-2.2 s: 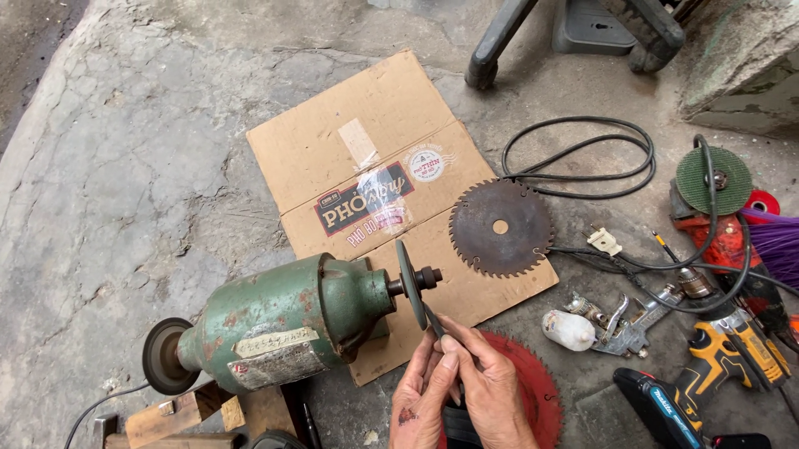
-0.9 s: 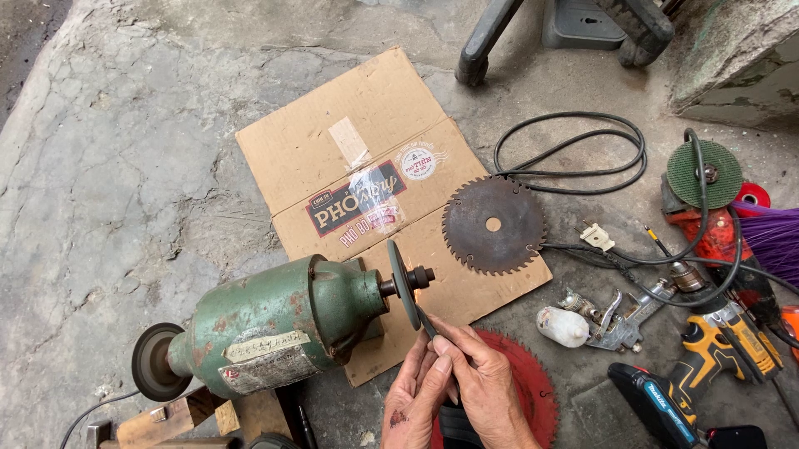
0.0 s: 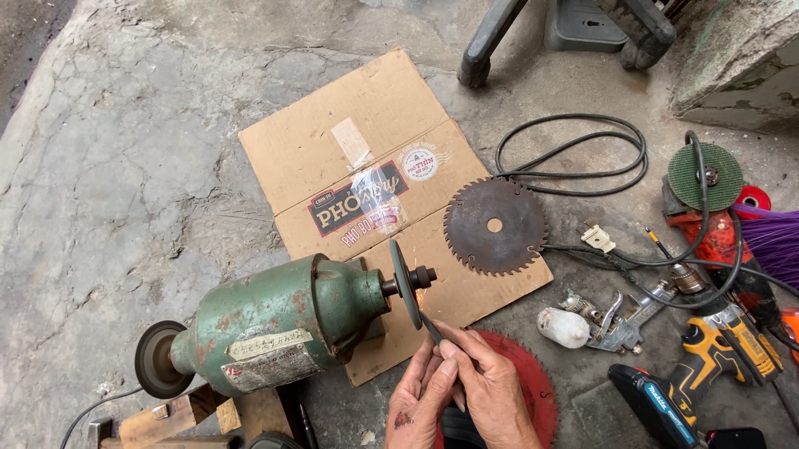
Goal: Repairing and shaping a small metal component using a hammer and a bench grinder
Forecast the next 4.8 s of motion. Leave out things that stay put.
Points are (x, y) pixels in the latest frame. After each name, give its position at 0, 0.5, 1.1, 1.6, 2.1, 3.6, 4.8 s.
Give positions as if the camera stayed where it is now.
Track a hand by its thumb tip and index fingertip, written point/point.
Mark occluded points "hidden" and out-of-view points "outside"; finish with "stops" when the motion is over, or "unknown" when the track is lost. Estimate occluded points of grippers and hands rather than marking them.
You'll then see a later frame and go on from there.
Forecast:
dark flat metal chisel bar: (436, 334) (484, 385) (478, 383) (436, 329) (434, 326) (473, 375) (466, 371)
left hand: (452, 365)/(439, 331) (466, 365)/(465, 341) (461, 363)/(461, 338) (445, 356)/(433, 325) (443, 358)/(431, 327) (454, 359)/(451, 331) (453, 356)/(447, 329)
right hand: (448, 347)/(434, 326) (491, 370)/(469, 358) (486, 369)/(462, 355) (445, 342)/(437, 318) (444, 339)/(435, 316) (479, 362)/(464, 349) (470, 360)/(455, 336)

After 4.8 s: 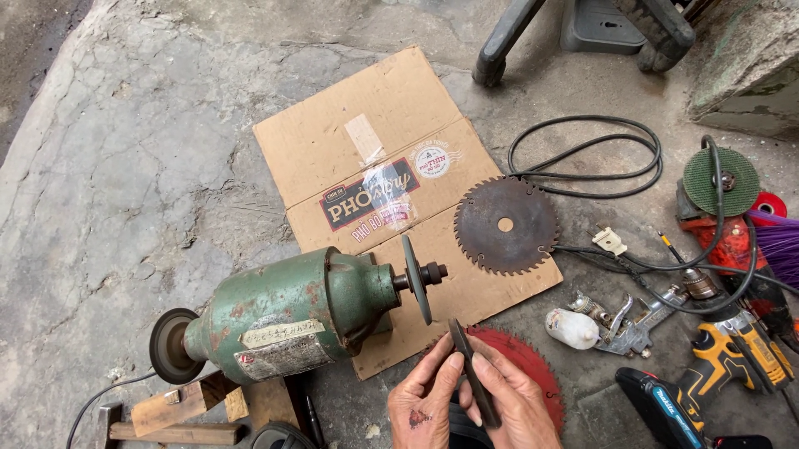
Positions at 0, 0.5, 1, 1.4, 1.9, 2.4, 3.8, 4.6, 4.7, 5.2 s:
dark flat metal chisel bar: (474, 373) (448, 329) (442, 324) (441, 324) (445, 323) (447, 324) (446, 326) (494, 395) (496, 402) (499, 423)
left hand: (462, 358)/(456, 330) (456, 355)/(441, 326) (450, 355)/(437, 324) (448, 355)/(435, 326) (453, 355)/(440, 326) (455, 357)/(443, 327) (452, 358)/(442, 328) (471, 372)/(473, 341) (476, 374)/(477, 348) (479, 390)/(478, 366)
right hand: (479, 362)/(463, 337) (457, 342)/(450, 320) (451, 337)/(442, 315) (450, 337)/(442, 316) (454, 336)/(445, 314) (456, 335)/(443, 315) (456, 337)/(443, 315) (503, 384)/(476, 359) (506, 391)/(478, 364) (507, 410)/(476, 384)

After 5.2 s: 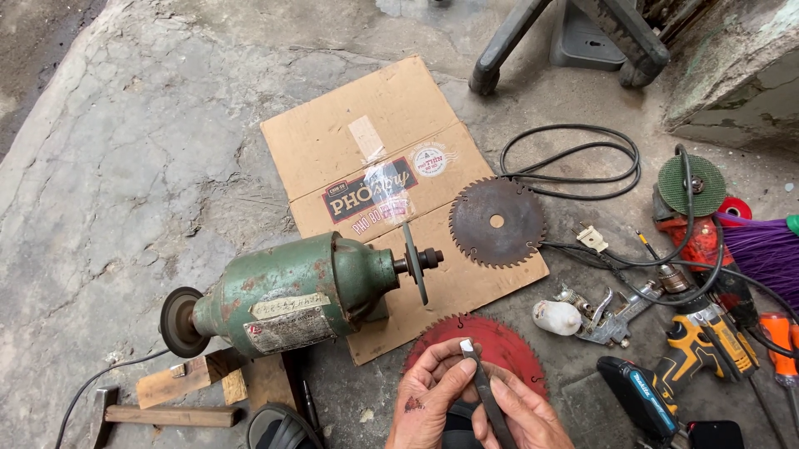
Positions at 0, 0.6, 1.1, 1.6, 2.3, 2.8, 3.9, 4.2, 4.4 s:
dark flat metal chisel bar: (488, 397) (491, 393) (495, 381) (471, 355) (437, 309) (439, 312) (472, 352) (490, 385) (486, 386)
left hand: (470, 364)/(470, 345) (474, 368)/(478, 349) (484, 387)/(486, 357) (464, 355)/(452, 333) (439, 347)/(432, 329) (438, 348)/(433, 332) (443, 341)/(441, 326) (468, 350)/(469, 337) (467, 352)/(467, 334)
right hand: (495, 385)/(468, 363) (496, 388)/(479, 361) (488, 390)/(492, 363) (475, 369)/(469, 342) (444, 322)/(438, 307) (448, 322)/(438, 307) (475, 346)/(462, 327) (499, 372)/(476, 355) (494, 375)/(469, 357)

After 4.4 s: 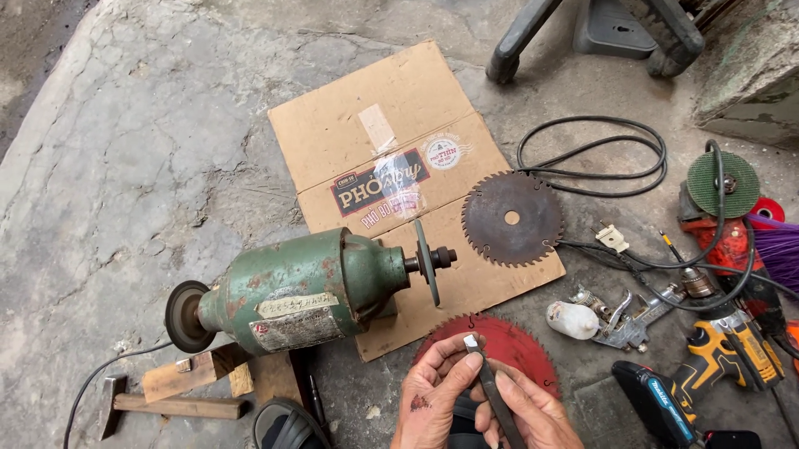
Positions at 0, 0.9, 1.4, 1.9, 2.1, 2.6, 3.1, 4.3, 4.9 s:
dark flat metal chisel bar: (494, 393) (498, 371) (485, 363) (453, 313) (449, 314) (450, 315) (450, 317) (452, 320) (485, 370)
left hand: (476, 358)/(476, 339) (495, 384)/(498, 354) (492, 375)/(490, 352) (460, 344)/(448, 317) (459, 344)/(445, 312) (460, 347)/(448, 314) (458, 348)/(446, 316) (461, 353)/(450, 320) (472, 354)/(466, 333)
right hand: (503, 381)/(477, 360) (500, 388)/(504, 360) (487, 390)/(487, 361) (457, 330)/(454, 305) (452, 327)/(446, 301) (455, 327)/(445, 303) (453, 328)/(445, 305) (460, 336)/(449, 313) (479, 382)/(482, 358)

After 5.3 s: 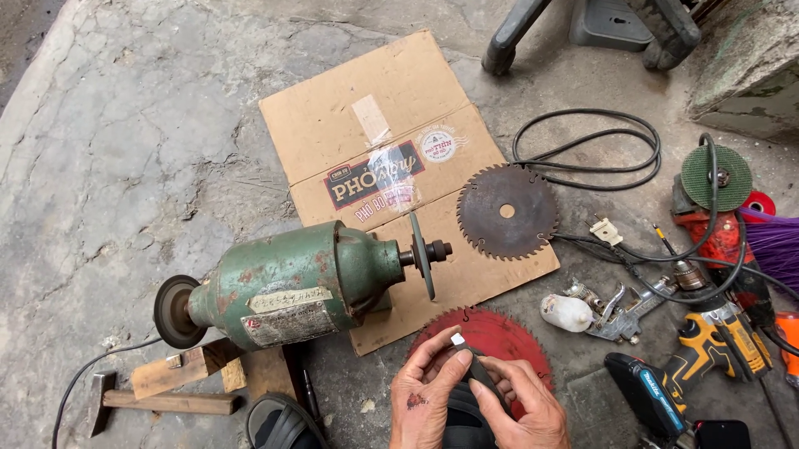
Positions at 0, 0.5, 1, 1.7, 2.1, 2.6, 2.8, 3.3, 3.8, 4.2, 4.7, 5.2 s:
dark flat metal chisel bar: (481, 373) (486, 387) (448, 317) (443, 317) (445, 318) (444, 315) (445, 317) (445, 316) (446, 317) (448, 317) (493, 387) (493, 402)
left hand: (467, 356)/(459, 330) (472, 357)/(476, 352) (454, 335)/(450, 312) (448, 339)/(441, 313) (451, 341)/(444, 315) (450, 342)/(442, 314) (450, 343)/(443, 316) (450, 343)/(443, 313) (453, 344)/(442, 314) (454, 345)/(445, 315) (476, 359)/(477, 337) (477, 370)/(476, 351)
right hand: (474, 385)/(478, 361) (489, 375)/(471, 365) (459, 328)/(449, 306) (451, 330)/(441, 305) (453, 332)/(441, 306) (453, 327)/(441, 303) (453, 329)/(441, 306) (453, 326)/(439, 304) (456, 323)/(439, 303) (457, 323)/(439, 303) (505, 384)/(483, 356) (505, 400)/(480, 374)

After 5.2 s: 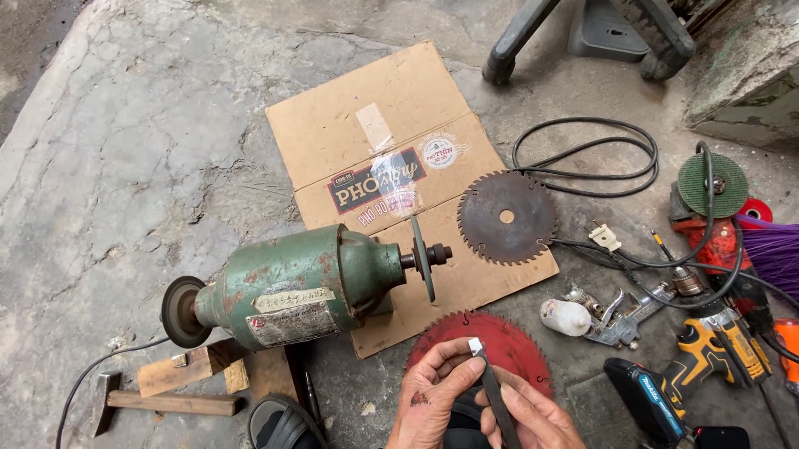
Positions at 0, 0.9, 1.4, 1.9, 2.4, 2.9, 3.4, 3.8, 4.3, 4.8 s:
dark flat metal chisel bar: (494, 395) (507, 395) (500, 406) (502, 407) (498, 394) (445, 312) stops
left hand: (479, 363)/(478, 346) (507, 407)/(513, 390) (493, 384)/(487, 365) (497, 390)/(490, 367) (446, 341)/(468, 343) (454, 343)/(448, 317) (447, 345)/(438, 318) (450, 345)/(444, 316) (454, 344)/(443, 308) (457, 346)/(446, 311)
right hand: (506, 394)/(482, 370) (499, 403)/(482, 378) (492, 419)/(480, 427) (495, 417)/(480, 416) (498, 379)/(485, 355) (453, 325)/(448, 301) (447, 326)/(444, 301) (451, 328)/(445, 302) stops

